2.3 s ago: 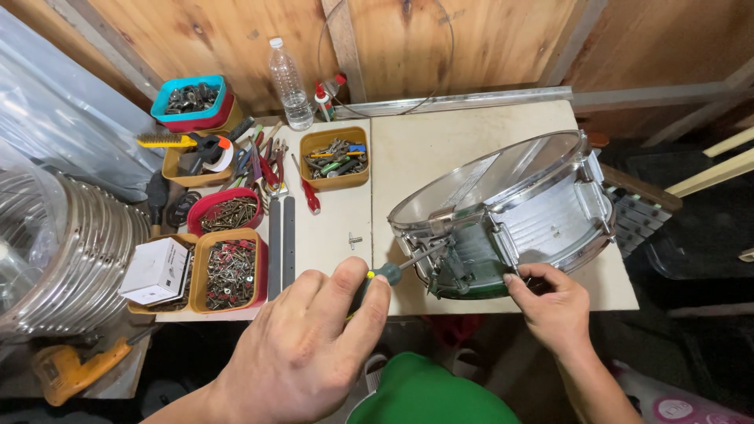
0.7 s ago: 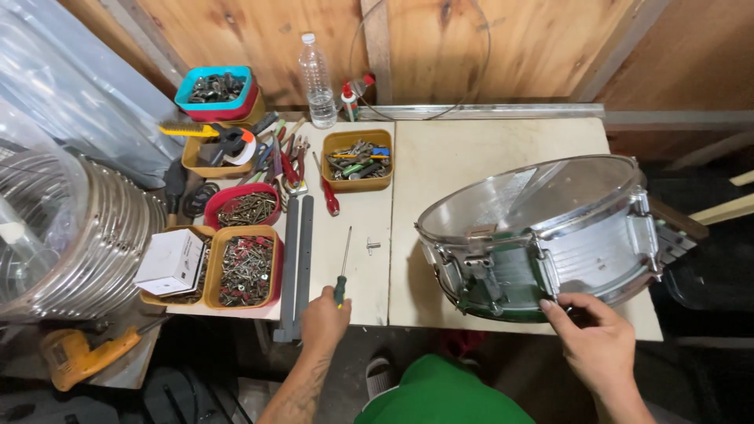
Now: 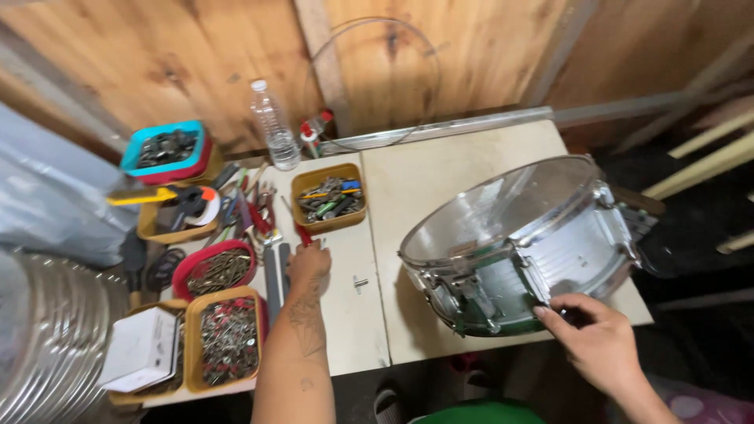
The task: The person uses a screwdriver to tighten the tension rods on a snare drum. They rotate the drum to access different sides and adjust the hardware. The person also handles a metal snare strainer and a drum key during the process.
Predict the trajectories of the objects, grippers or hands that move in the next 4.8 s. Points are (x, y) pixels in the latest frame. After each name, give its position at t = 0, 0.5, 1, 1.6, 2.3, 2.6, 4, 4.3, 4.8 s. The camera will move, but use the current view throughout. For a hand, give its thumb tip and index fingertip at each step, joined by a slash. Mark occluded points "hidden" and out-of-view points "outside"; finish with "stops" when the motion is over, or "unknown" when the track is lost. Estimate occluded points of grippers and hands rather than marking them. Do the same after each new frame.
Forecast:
green and yellow handled screwdriver: (336, 315) (334, 300) stops
red handled screwdriver: (298, 226) (281, 257) hidden hidden hidden outside outside hidden hidden
left hand: (324, 249)/(320, 241) (272, 274)/(269, 269) (344, 371)/(338, 348) (365, 360)/(361, 334) (377, 355)/(369, 328) (403, 343)/(391, 334) (407, 367)/(412, 333) (420, 365)/(427, 344) (436, 360)/(437, 365)
right hand: (541, 311)/(546, 309) (539, 308)/(546, 306) (534, 297)/(540, 295) (533, 299)/(537, 296) (531, 298)/(537, 295) (532, 296)/(537, 294) (534, 311)/(539, 306) (531, 313)/(537, 308) (528, 314)/(534, 308)

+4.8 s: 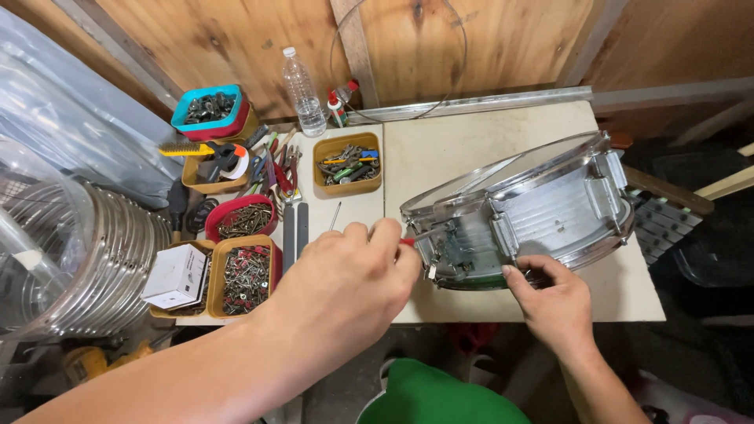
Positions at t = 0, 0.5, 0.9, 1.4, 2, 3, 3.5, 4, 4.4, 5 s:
red handled screwdriver: (408, 241) (405, 245) (397, 241) (407, 248) (391, 247) (368, 251) (370, 250) (388, 257) (395, 260) (388, 262)
left hand: (383, 269)/(383, 274) (381, 273)/(380, 269) (382, 244)/(366, 257) (372, 277)/(376, 273) (382, 259)/(360, 259) (335, 259)/(346, 263) (351, 268)/(354, 263) (375, 281)/(378, 270) (375, 287)/(376, 273) (353, 281)/(358, 273)
right hand: (508, 270)/(516, 266) (510, 270)/(518, 266) (509, 270)/(517, 266) (508, 268)/(516, 266) (509, 267)/(517, 264) (513, 267)/(520, 265) (512, 269)/(520, 267) (518, 275)/(525, 272) (519, 280)/(527, 278) (521, 281)/(529, 279)

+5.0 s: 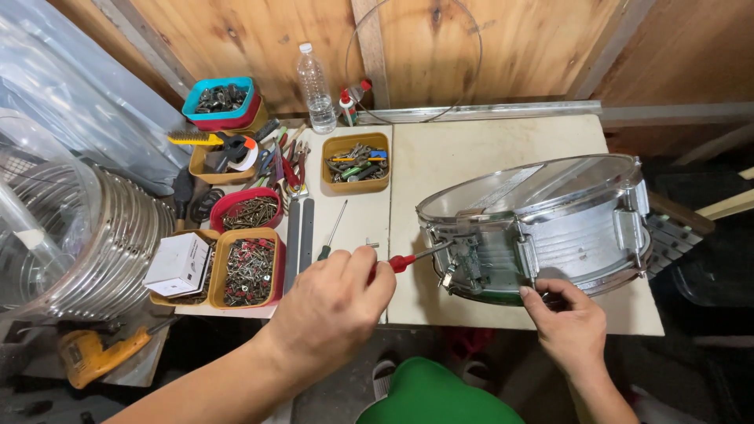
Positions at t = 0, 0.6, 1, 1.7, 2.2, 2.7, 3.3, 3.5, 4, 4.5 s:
chrome snare drum: (534, 230) (534, 230) (535, 232) (535, 235) (539, 239) (528, 241) (519, 219) (517, 210) stops
red handled screwdriver: (404, 261) (403, 263) (404, 264) (399, 269) (324, 272) (334, 295) (332, 266) (330, 253) (334, 237) (334, 237)
left hand: (369, 278)/(374, 271) (387, 269)/(373, 264) (387, 281)/(368, 272) (374, 266)/(356, 261) (319, 302)/(320, 302) (336, 320)/(328, 321) (338, 293)/(326, 293) (334, 281)/(321, 285) (348, 277)/(330, 264) (465, 290)/(450, 268)
right hand: (527, 290)/(535, 289) (527, 289)/(534, 288) (527, 292)/(533, 292) (526, 295)/(535, 294) (511, 320)/(522, 325) (502, 335)/(502, 353) (505, 311)/(511, 321) (492, 300)/(506, 310) (488, 311)/(496, 309) (498, 301)/(505, 276)

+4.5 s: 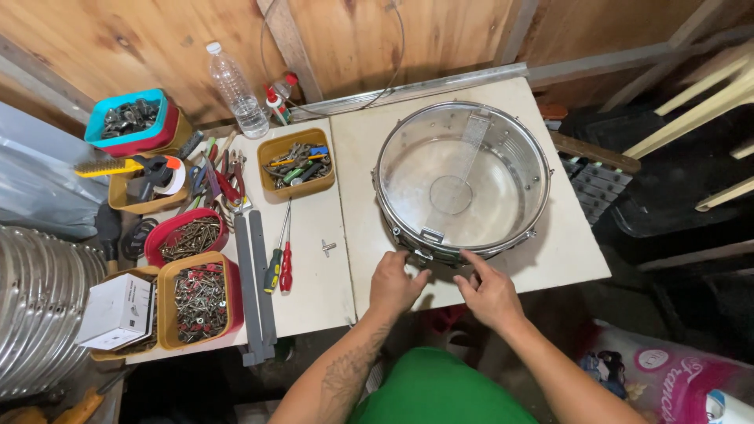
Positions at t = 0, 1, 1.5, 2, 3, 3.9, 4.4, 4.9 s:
left hand: (427, 275)/(409, 256) (435, 266)/(415, 258) (435, 265)/(413, 254) (436, 260)/(414, 252) (409, 306)/(391, 298) (360, 347)/(349, 332) (357, 357)/(335, 322) (356, 363)/(334, 322)
right hand: (459, 281)/(462, 255) (467, 295)/(467, 248) (466, 296)/(467, 248) (466, 297)/(467, 248) (448, 246)/(424, 227) (441, 232)/(430, 235) (442, 229)/(427, 234) (440, 244)/(428, 233)

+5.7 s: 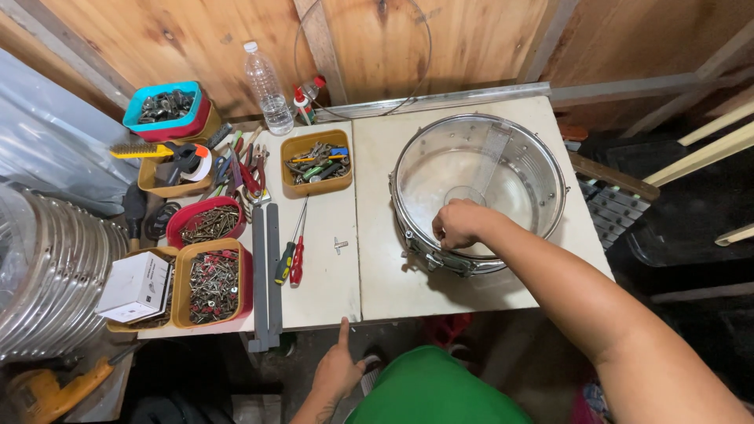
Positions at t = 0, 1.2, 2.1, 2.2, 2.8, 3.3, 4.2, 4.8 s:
chrome snare drum: (478, 192) (477, 194) (494, 192) (483, 197) (465, 201) (457, 201) (457, 206) (456, 209)
left hand: (365, 363)/(343, 317) (360, 367)/(344, 317) (363, 363)/(342, 318) (367, 357)/(344, 320) (447, 250)/(407, 244) (417, 245)/(392, 231) (402, 240)/(389, 249) (402, 243)/(390, 252)
right hand: (445, 244)/(441, 241) (521, 259)/(532, 242) (437, 242)/(462, 249) (408, 227)/(424, 233) (540, 255)/(543, 238) (510, 266)/(514, 260) (495, 280)/(496, 280) (488, 285)/(495, 281)

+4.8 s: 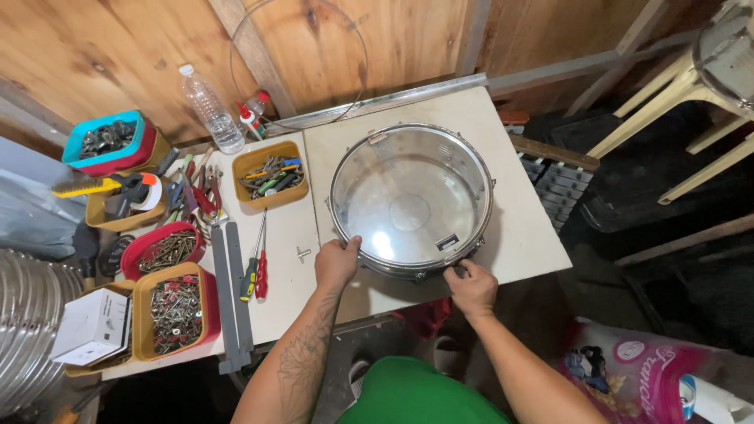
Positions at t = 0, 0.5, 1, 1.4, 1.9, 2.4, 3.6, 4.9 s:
chrome snare drum: (410, 200) (411, 200) (412, 199) (412, 198) (412, 202) (422, 213) (422, 199) (428, 223)
left hand: (358, 239)/(350, 250) (358, 238)/(350, 251) (359, 238)/(351, 249) (361, 237)/(351, 249) (362, 242)/(346, 225) (399, 278)/(390, 273) (367, 292)/(374, 250) (320, 263)/(316, 252)
right hand: (450, 269)/(456, 264) (450, 270)/(459, 268) (452, 268)/(461, 277) (469, 273)/(472, 270) (435, 286)/(438, 288) (460, 270)/(478, 286) (497, 208)/(504, 205) (501, 213)/(497, 179)

